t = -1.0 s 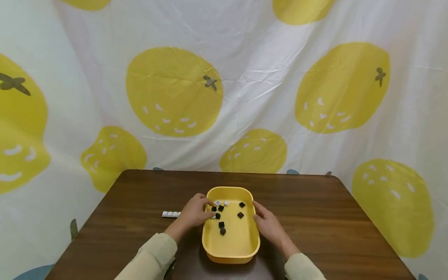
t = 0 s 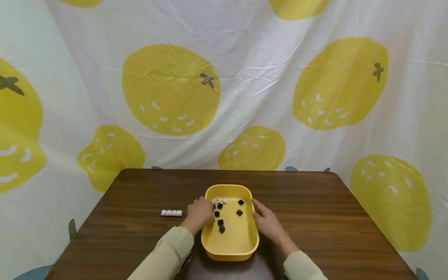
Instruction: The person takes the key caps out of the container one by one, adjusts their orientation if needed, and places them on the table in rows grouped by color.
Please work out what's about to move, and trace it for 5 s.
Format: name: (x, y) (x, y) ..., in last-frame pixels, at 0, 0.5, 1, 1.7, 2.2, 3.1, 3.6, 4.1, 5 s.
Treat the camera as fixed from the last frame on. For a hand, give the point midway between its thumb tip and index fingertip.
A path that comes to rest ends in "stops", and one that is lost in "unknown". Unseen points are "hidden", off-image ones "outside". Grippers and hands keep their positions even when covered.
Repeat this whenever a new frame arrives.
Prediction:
white key cap: hidden hidden (216, 215) (219, 197) (220, 200) (221, 199) (221, 200) (221, 200) (202, 193)
left hand: (215, 213) (215, 213) (217, 212) (223, 195) (224, 199) (226, 196) (224, 195) (224, 197) (207, 191)

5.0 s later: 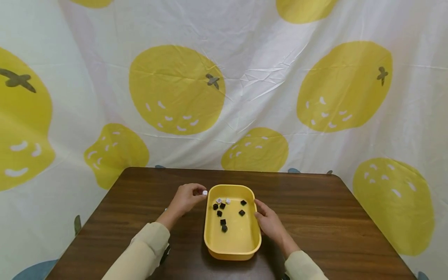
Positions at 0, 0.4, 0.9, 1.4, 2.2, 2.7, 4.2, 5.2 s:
white key cap: (205, 192) (184, 191) (168, 197) (158, 205) (163, 210) stops
left hand: (210, 191) (191, 190) (175, 195) (165, 203) (169, 208) (168, 204) (221, 192) (222, 199)

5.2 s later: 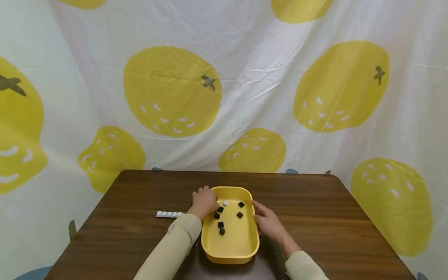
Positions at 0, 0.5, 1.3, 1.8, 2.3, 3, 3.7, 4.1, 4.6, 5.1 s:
white key cap: hidden hidden (220, 195) (221, 197) (221, 197) (221, 198) (219, 197) (211, 194) (196, 192) (169, 195)
left hand: (219, 201) (219, 202) (223, 194) (224, 196) (223, 195) (223, 194) (223, 193) (216, 192) (201, 190) (176, 192)

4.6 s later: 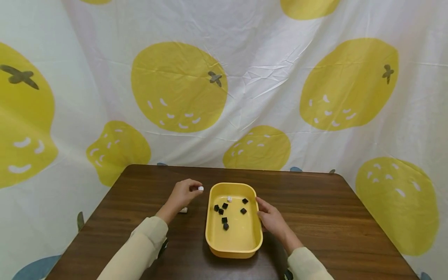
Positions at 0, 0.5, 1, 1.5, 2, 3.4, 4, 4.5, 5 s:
white key cap: (201, 188) (174, 190) (156, 202) (158, 207) stops
left hand: (206, 186) (181, 187) (163, 199) (164, 205) (166, 204) (231, 188) (233, 195) stops

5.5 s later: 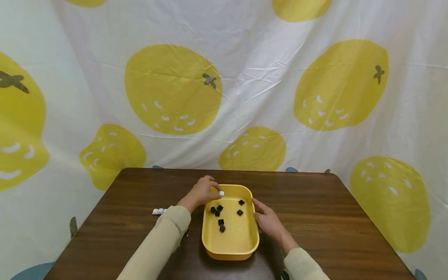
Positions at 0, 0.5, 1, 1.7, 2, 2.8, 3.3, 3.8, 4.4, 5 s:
white key cap: (221, 193) (209, 191) (181, 192) (146, 208) (148, 210) stops
left hand: (224, 191) (212, 189) (186, 190) (153, 205) (154, 207) (157, 208) (161, 199) (189, 192) (218, 208) (224, 217)

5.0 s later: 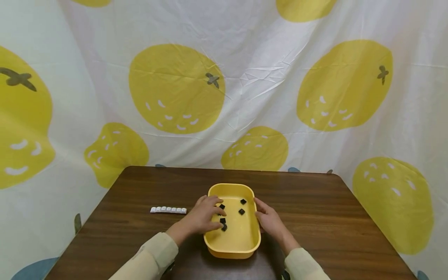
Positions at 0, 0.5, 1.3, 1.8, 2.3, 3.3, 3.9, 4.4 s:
black key cap: (224, 227) (224, 227) (228, 229) (228, 229) (229, 227) (219, 206) (186, 212) (182, 224)
left hand: (226, 216) (228, 221) (232, 222) (231, 224) (231, 225) (222, 203) (191, 209) (187, 221)

